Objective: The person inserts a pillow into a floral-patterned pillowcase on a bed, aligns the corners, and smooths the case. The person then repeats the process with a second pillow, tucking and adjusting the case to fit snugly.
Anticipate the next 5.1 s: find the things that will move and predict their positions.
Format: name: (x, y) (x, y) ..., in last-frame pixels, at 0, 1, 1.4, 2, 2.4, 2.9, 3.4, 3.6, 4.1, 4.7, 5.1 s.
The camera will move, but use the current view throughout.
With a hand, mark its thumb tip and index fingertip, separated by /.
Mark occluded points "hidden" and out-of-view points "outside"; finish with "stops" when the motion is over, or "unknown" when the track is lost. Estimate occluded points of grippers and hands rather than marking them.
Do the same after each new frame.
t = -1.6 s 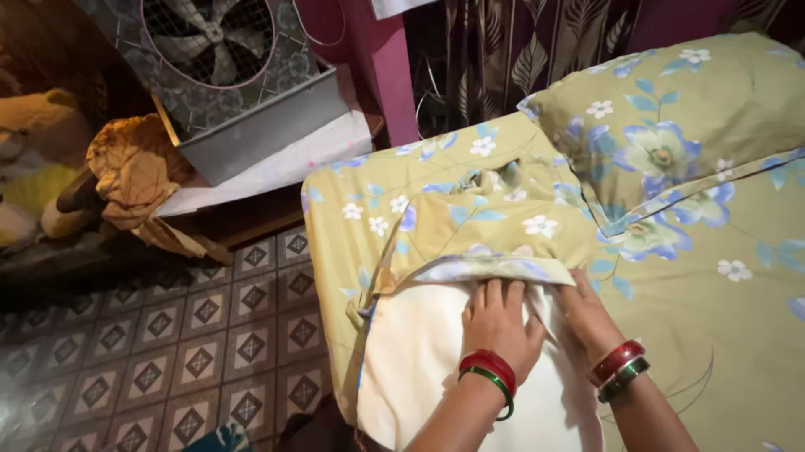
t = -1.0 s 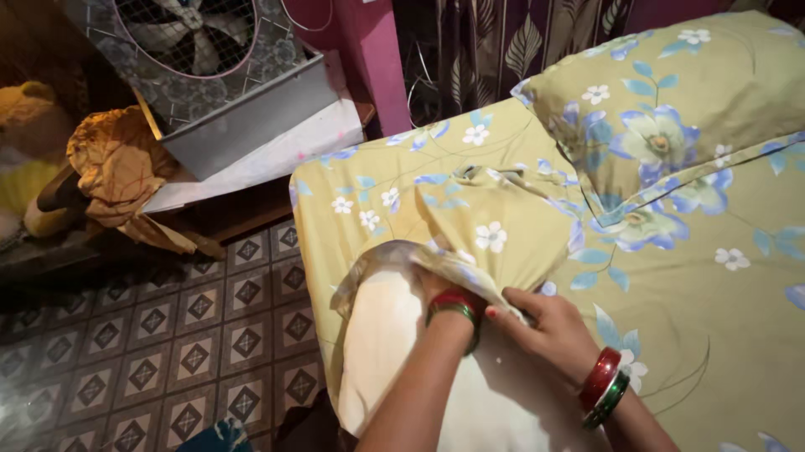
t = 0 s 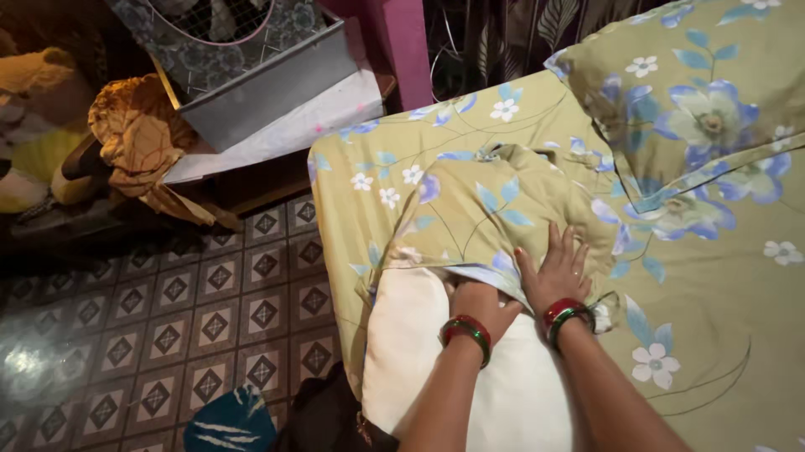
white pillow: (484, 358) (485, 344) (500, 330) (490, 315) (490, 315) (495, 340) (503, 350) (510, 348) (512, 351) (511, 369) (517, 368)
green floral pillowcase: (497, 220) (488, 212) (502, 209) (500, 198) (500, 204) (495, 225) (503, 227) (500, 225) (499, 229) (507, 238) (508, 234)
left hand: (519, 304)/(508, 283) (439, 267)/(443, 244) (409, 231)/(407, 226) (418, 260)/(421, 243) (445, 272)/(439, 259) (416, 296)/(417, 287) (448, 281)/(460, 239) (493, 272)/(515, 242) (506, 299)/(493, 273) (515, 319)/(505, 294) (515, 312)/(540, 264)
right hand: (515, 254)/(554, 225) (515, 253)/(528, 214) (435, 281)/(434, 261) (436, 225)/(441, 216) (475, 202)/(480, 193) (487, 262)/(490, 247) (506, 276)/(514, 261) (494, 263)/(503, 247) (515, 256)/(523, 238) (536, 255)/(550, 233) (550, 271)/(563, 247)

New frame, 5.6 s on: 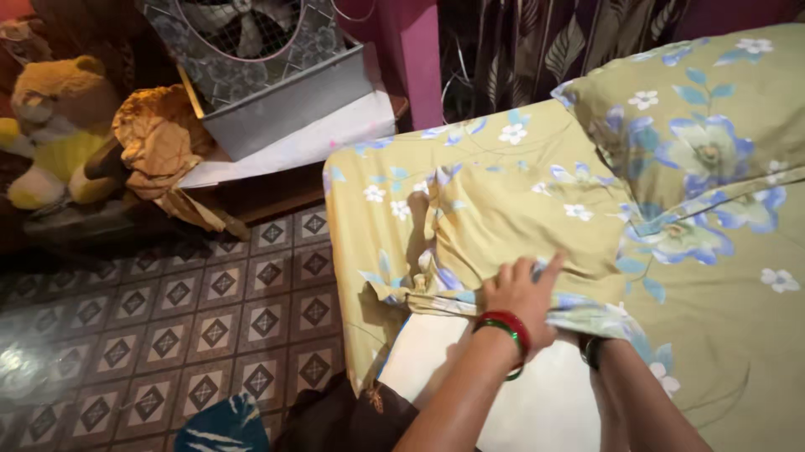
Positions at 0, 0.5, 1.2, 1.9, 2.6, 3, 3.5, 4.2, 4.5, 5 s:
white pillow: (528, 377) (518, 360) (515, 376) (511, 352) (497, 339) (497, 336) (507, 332) (504, 314) (497, 300) (506, 316)
green floral pillowcase: (522, 239) (514, 228) (502, 229) (510, 233) (511, 229) (498, 226) (496, 226) (495, 210) (499, 204) (513, 215)
left hand: (546, 323)/(557, 257) (551, 266)/(568, 229) (583, 314)/(609, 305) (485, 295)/(507, 255) (428, 297)/(420, 246) (416, 298)/(406, 253) (396, 292)/(389, 271) (456, 273)/(445, 266) (448, 252)/(434, 222) (475, 273)/(486, 247)
right hand: (552, 279)/(559, 254) (523, 280)/(529, 254) (536, 279)/(539, 263) (521, 289)/(518, 274) (475, 275)/(475, 263) (469, 273)/(482, 261) (413, 298)/(419, 275) (471, 231)/(476, 219) (464, 219)/(468, 208) (500, 233)/(505, 224)

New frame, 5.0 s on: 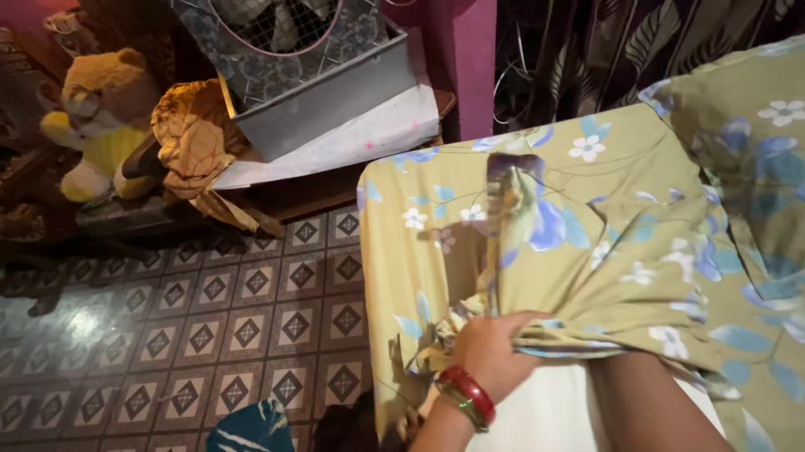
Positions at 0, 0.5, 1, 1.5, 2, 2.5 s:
white pillow: (566, 395) (570, 404) (588, 426) (577, 436) (570, 421) (591, 450)
green floral pillowcase: (591, 276) (591, 277) (595, 283) (585, 292) (567, 275) (570, 270)
left hand: (532, 347)/(549, 314) (508, 346)/(511, 309) (633, 374)/(677, 307) (630, 346)/(668, 332) (564, 349)/(595, 327) (582, 381)/(596, 321)
right hand: (560, 275)/(565, 261) (613, 305)/(618, 292) (648, 292)/(653, 281) (620, 290)/(624, 280) (603, 333)/(606, 319) (699, 369)/(707, 358)

